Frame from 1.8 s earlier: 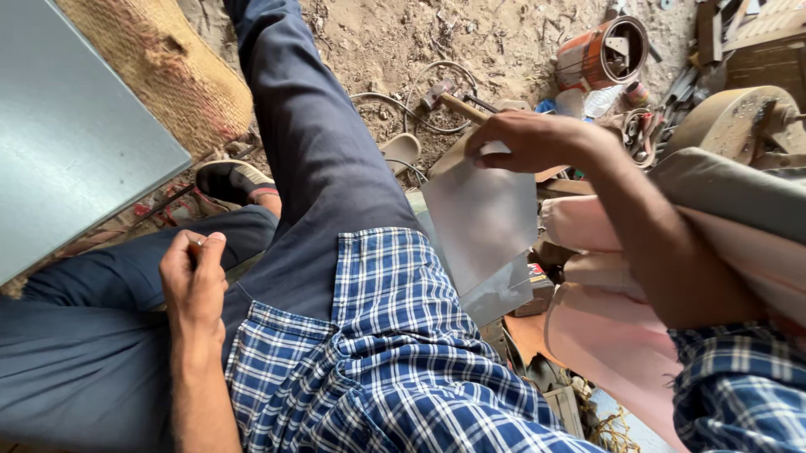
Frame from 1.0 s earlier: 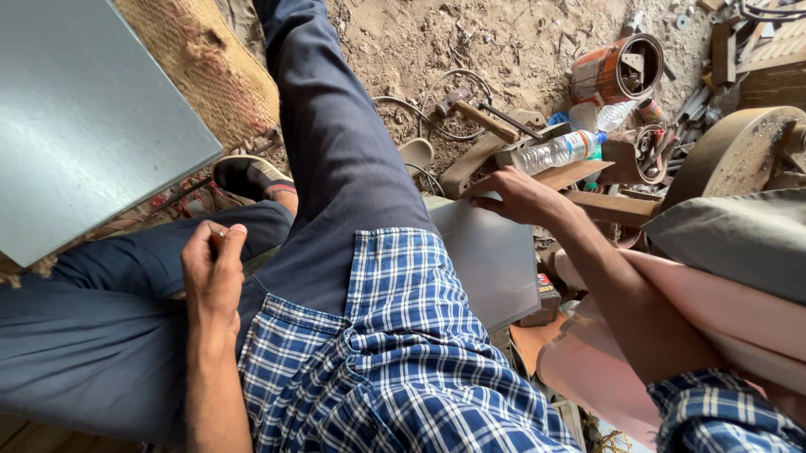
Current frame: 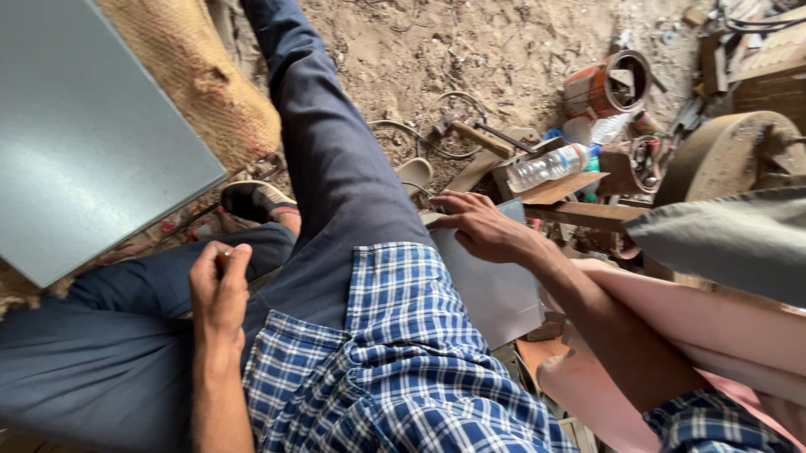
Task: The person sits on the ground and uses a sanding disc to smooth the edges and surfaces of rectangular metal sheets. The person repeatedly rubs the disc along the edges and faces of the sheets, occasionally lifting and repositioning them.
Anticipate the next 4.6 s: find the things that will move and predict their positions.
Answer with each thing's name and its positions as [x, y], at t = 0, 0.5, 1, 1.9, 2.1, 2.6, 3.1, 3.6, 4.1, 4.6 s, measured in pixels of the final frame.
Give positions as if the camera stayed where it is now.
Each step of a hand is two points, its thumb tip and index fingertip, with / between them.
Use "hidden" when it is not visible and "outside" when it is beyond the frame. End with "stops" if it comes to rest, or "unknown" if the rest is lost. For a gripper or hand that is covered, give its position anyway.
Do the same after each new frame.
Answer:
gray rectangular metal sheet: [489, 279] [487, 268] [487, 270] [485, 272] [486, 274] [495, 259] [495, 259] [495, 259] hidden hidden
gray rectangular metal sheet: [83, 138] [83, 138] [83, 138] [83, 138] [83, 138] [83, 138] [83, 138] outside outside outside
left hand: [244, 245]/[240, 267] [244, 238]/[238, 262] [247, 240]/[241, 262] [246, 242]/[242, 266] [248, 243]/[244, 267] [267, 245]/[262, 263] [271, 241]/[263, 253] [257, 232]/[263, 232] [209, 232]/[215, 248] [224, 253]/[232, 252]
right hand: [460, 234]/[423, 215] [513, 240]/[544, 195] [518, 267]/[530, 258] [522, 262]/[529, 257] [521, 263]/[529, 258] [522, 241]/[537, 218] [61, 158]/[14, 50] [80, 191]/[26, 107] [122, 194]/[46, 134] [228, 239]/[196, 219]

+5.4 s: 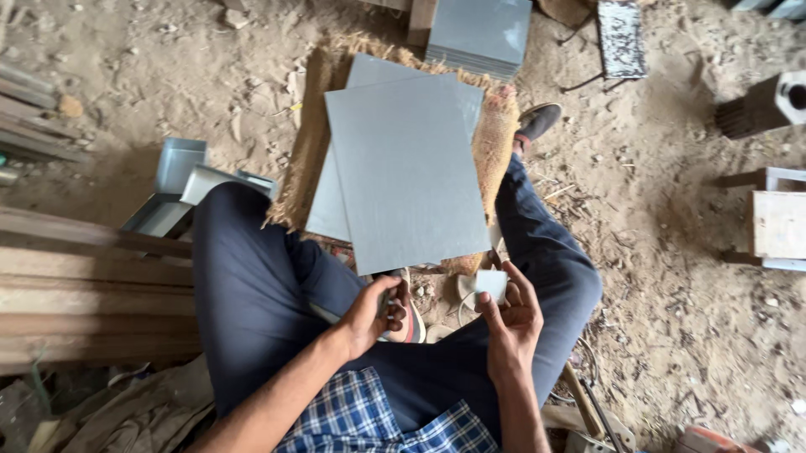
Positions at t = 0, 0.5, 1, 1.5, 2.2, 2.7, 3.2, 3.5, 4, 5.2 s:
gray rectangular metal sheet: [407, 174] [407, 174] [407, 174] [367, 167] [381, 171] [385, 163] [381, 171] [381, 175] [381, 176] [389, 170]
small square metal piece: [491, 286] [507, 275] [501, 272] [504, 214] [479, 174] [483, 234] [513, 219] [482, 159] [469, 193] [503, 255]
orange and blue sanding disc: [388, 302] [355, 309] [337, 309] [420, 160] [483, 95] [484, 92] hidden hidden hidden hidden
left hand: [396, 283]/[402, 299] [366, 307]/[395, 284] [343, 309]/[375, 269] [421, 180]/[418, 153] [499, 129]/[489, 97] [501, 121]/[489, 92] [502, 113]/[481, 85] [504, 121]/[481, 97] [501, 122]/[478, 95] [449, 169]/[425, 110]
right hand: [482, 292]/[504, 261] [500, 279]/[501, 275] [497, 276]/[499, 272] [506, 213]/[507, 226] [491, 185]/[486, 172] [491, 237]/[488, 232] [514, 219]/[517, 225] [500, 160]/[491, 153] [479, 207]/[475, 189] [505, 255]/[504, 249]

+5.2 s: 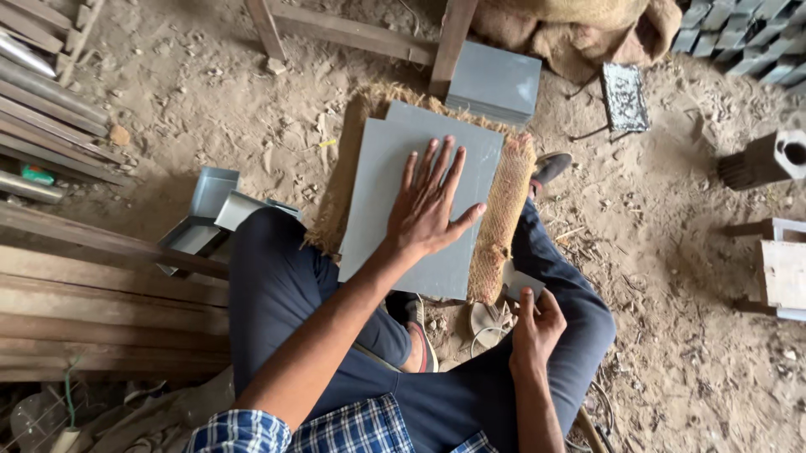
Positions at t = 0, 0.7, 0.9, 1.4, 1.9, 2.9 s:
small square metal piece: [525, 287] [531, 279] [529, 281] [526, 275] [525, 269] [470, 210]
orange and blue sanding disc: hidden [428, 198] [401, 174] [413, 178] [431, 191] [417, 191]
left hand: [476, 200]/[455, 145] [449, 244]/[424, 200] [440, 222]/[411, 178] [454, 219]/[414, 174] [464, 236]/[436, 189] [429, 239]/[416, 202]
right hand: [527, 287]/[526, 281] [532, 280]/[529, 275] [532, 280]/[530, 274] [527, 276]/[525, 270] [526, 270]/[525, 263] [464, 209]/[470, 193]

